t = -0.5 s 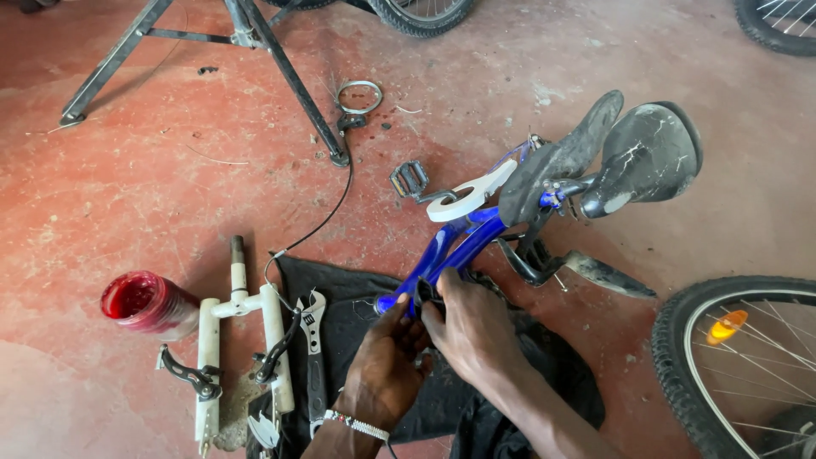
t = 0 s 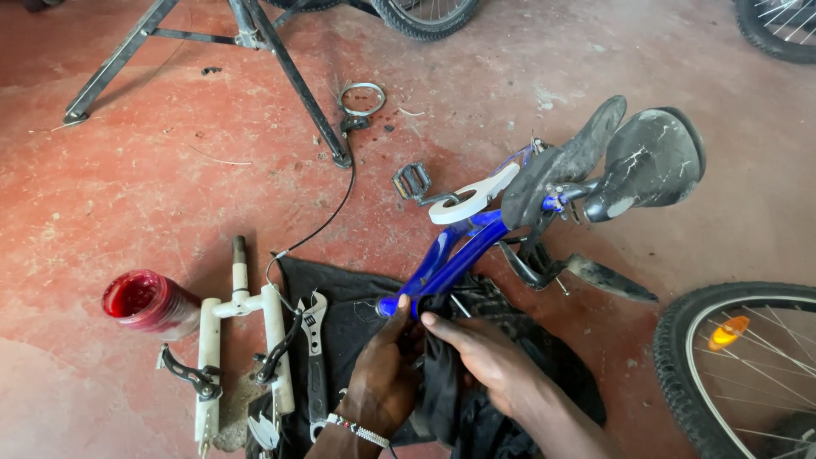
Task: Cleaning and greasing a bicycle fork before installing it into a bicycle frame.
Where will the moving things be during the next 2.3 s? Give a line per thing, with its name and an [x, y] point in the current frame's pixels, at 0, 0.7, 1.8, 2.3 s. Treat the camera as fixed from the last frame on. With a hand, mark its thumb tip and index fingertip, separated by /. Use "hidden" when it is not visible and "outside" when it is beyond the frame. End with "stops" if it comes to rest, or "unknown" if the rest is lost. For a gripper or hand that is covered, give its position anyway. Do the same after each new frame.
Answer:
black cleaning rag: [453, 389] [486, 373] [531, 366] [526, 362]
left hand: [401, 301]/[424, 313] [416, 324]/[434, 326] [406, 317]/[416, 320] [405, 314]/[369, 307]
right hand: [433, 320]/[435, 343] [489, 310]/[487, 305] [436, 341]/[436, 302] [429, 334]/[435, 299]

